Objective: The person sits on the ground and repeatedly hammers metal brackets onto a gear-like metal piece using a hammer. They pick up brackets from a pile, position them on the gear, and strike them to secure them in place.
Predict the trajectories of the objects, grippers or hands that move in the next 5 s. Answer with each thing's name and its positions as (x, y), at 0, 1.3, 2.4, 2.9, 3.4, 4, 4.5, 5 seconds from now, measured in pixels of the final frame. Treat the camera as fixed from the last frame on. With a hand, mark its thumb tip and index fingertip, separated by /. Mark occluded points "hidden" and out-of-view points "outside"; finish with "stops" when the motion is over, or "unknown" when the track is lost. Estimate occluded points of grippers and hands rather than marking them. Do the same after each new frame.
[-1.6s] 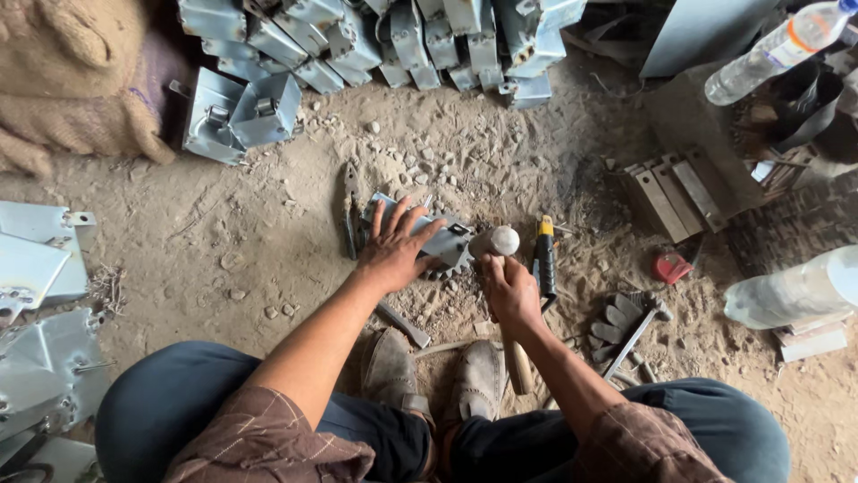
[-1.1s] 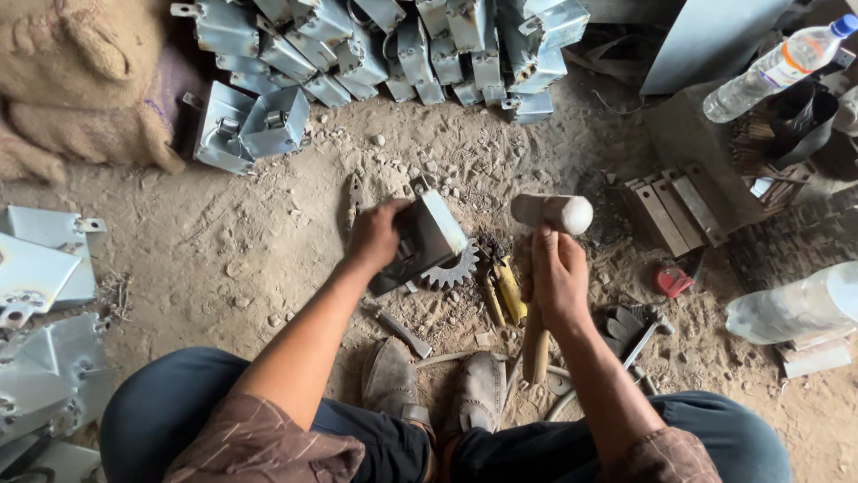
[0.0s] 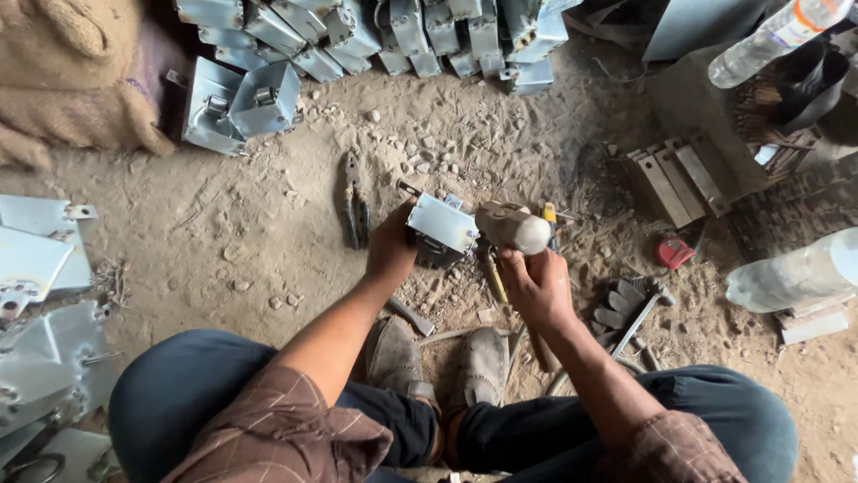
wooden-handled hammer: (513, 229) (503, 224) (523, 213) (514, 221) (488, 255) (498, 255) (491, 252) (503, 240)
galvanized metal box bracket: (440, 228) (441, 227) (400, 200) (421, 221) stops
left hand: (421, 224)/(420, 203) (412, 227)/(403, 202) (413, 203)/(418, 206) (414, 217)/(415, 213) (423, 222)/(413, 218) stops
right hand: (505, 253)/(503, 259) (493, 238)/(507, 269) (513, 228)/(513, 261) (506, 235)/(512, 264) (489, 277)/(496, 282) (484, 272)/(489, 272) (486, 267)/(494, 284) (493, 252)/(496, 275)

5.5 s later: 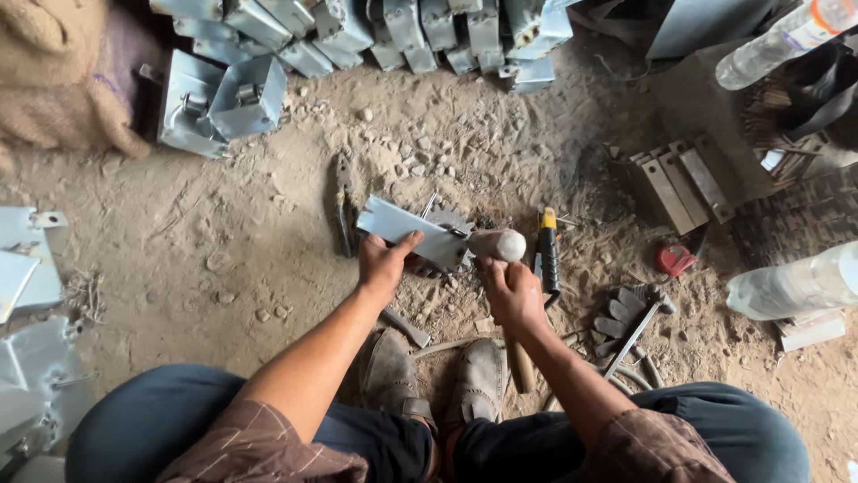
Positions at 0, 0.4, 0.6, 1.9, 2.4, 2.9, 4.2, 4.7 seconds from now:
wooden-handled hammer: (497, 247) (498, 264) (467, 303) (471, 329) stops
galvanized metal box bracket: (412, 235) (415, 234) (411, 236) (447, 272) (449, 270) (442, 250) (448, 261) (442, 271)
left hand: (418, 230)/(411, 223) (417, 230)/(414, 227) (420, 221)/(420, 220) (371, 238)/(406, 225) (376, 233)/(413, 226) (377, 225)/(401, 220) (434, 253)/(430, 234) (410, 247)/(415, 235)
right hand: (498, 254)/(497, 277) (480, 282)/(485, 288) (477, 328)/(480, 310) (472, 341)/(509, 262) (471, 328)/(500, 267) (480, 280)/(500, 259) (458, 306)/(486, 259) (474, 297)/(485, 261)

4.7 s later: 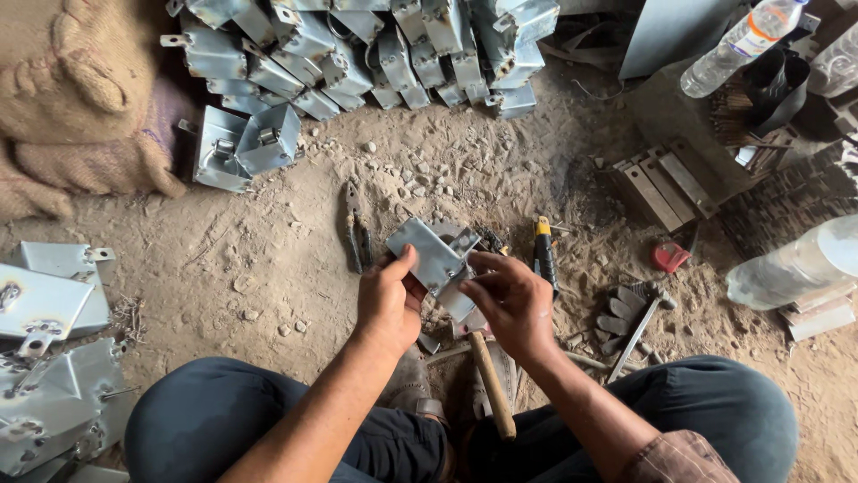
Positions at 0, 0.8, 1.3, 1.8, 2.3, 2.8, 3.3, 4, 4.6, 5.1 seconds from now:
galvanized metal box bracket: (436, 266) (431, 269) (358, 214) (250, 119) (241, 123) stops
left hand: (408, 249)/(413, 240) (417, 257)/(418, 248) (352, 220)/(355, 201) (254, 148)/(260, 143) (305, 187)/(303, 150) (413, 316)/(418, 266) (400, 323)/(405, 286) (395, 324)/(400, 284) (382, 305)/(386, 270) (55, 304)/outside
right hand: (464, 286)/(472, 255) (503, 270)/(501, 254) (510, 271)/(505, 254) (502, 274)/(498, 262) (491, 285)/(485, 274) (495, 279)/(492, 263) (484, 287)/(485, 270) (468, 289)/(473, 276) (481, 394)/(470, 345) (489, 365)/(457, 321)

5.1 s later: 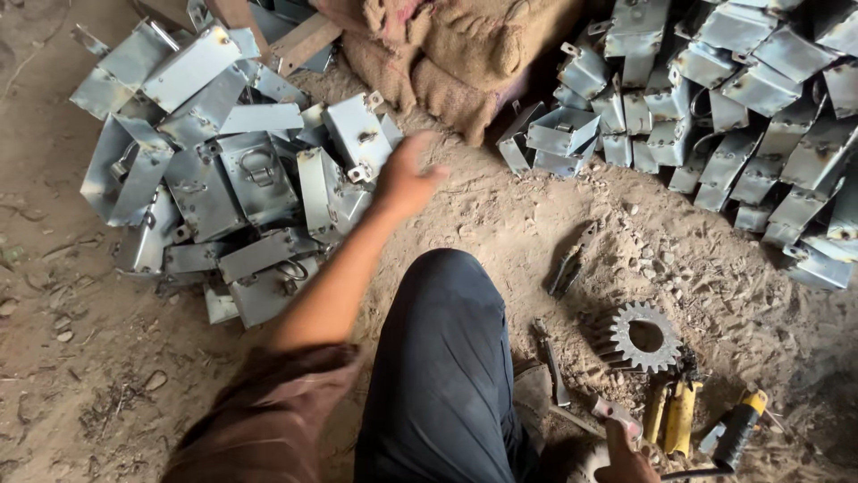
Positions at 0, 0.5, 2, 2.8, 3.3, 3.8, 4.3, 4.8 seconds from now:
wooden-handled hammer: (615, 417) (632, 401) outside outside (697, 370) (690, 377) (707, 371) (726, 363)
galvanized metal box bracket: (328, 195) (326, 184) (624, 335) (631, 333) stops
left hand: (444, 168)/(432, 135) (341, 200)/(302, 193) (633, 337)/(629, 311) (636, 337)/(623, 315) stops
right hand: (604, 469)/(605, 409) (621, 439)/(633, 427) (825, 448)/(828, 448) (827, 446)/(783, 423) (687, 395)/(678, 407) (675, 385)/(663, 406) (695, 383)/(672, 404) (711, 376)/(685, 397)

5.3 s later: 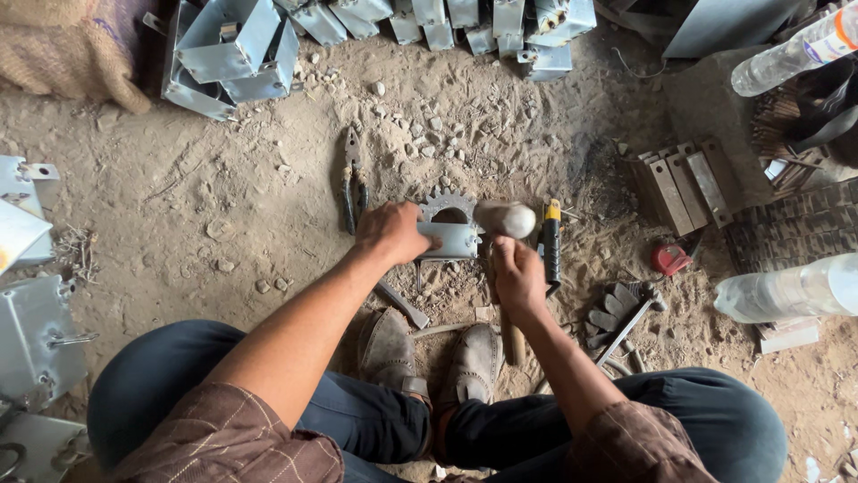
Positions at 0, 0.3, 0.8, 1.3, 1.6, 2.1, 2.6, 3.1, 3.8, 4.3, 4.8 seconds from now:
wooden-handled hammer: (505, 220) (512, 216) (595, 200) (577, 209) (573, 212) (520, 220) (517, 216) (523, 228) (501, 238) (485, 242) (498, 239)
galvanized metal box bracket: (440, 241) (437, 244) (465, 191) (445, 190) (454, 193) (449, 201) (449, 196) (448, 201) (447, 205) (452, 200) (453, 201)
left hand: (431, 245)/(412, 233) (429, 248)/(418, 228) (454, 220)/(448, 209) (445, 229)/(435, 228) (443, 234)/(452, 236) (455, 243)/(457, 248) (454, 247)/(458, 248) (463, 240)/(461, 240) stops
right hand: (504, 235)/(494, 262) (506, 230)/(498, 264) (582, 220)/(556, 256) (568, 229)/(548, 266) (559, 239)/(542, 264) (516, 242)/(505, 268) (512, 240)/(506, 274) (519, 253)/(506, 280) (502, 255)/(501, 277) (493, 265)/(503, 284) (511, 257)/(507, 281)

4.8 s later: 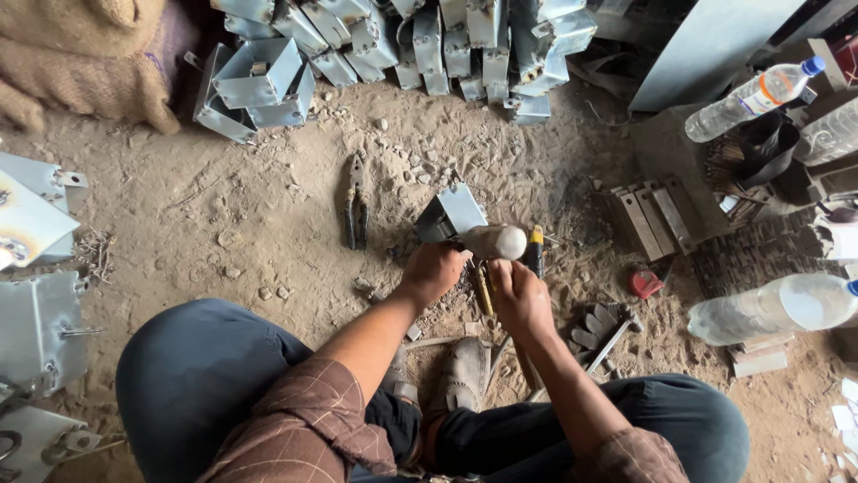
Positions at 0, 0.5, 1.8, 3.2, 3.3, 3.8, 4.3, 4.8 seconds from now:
wooden-handled hammer: (492, 243) (490, 238) (503, 230) (536, 222) (513, 234) (502, 229) (506, 214) (533, 218)
galvanized metal box bracket: (452, 215) (449, 215) (455, 210) (436, 238) stops
left hand: (462, 250)/(458, 254) (467, 252)/(461, 254) (469, 241)/(459, 250) (448, 209)/(433, 218) (448, 207)/(434, 217) (450, 209)/(435, 224) (449, 207)/(432, 224) (454, 226)/(445, 217)
right hand: (503, 258)/(499, 282) (494, 254)/(494, 275) (507, 249)/(505, 278) (526, 253)/(518, 277) (510, 258)/(508, 281) (502, 249)/(500, 271) (506, 234)/(496, 260) (521, 234)/(509, 264)

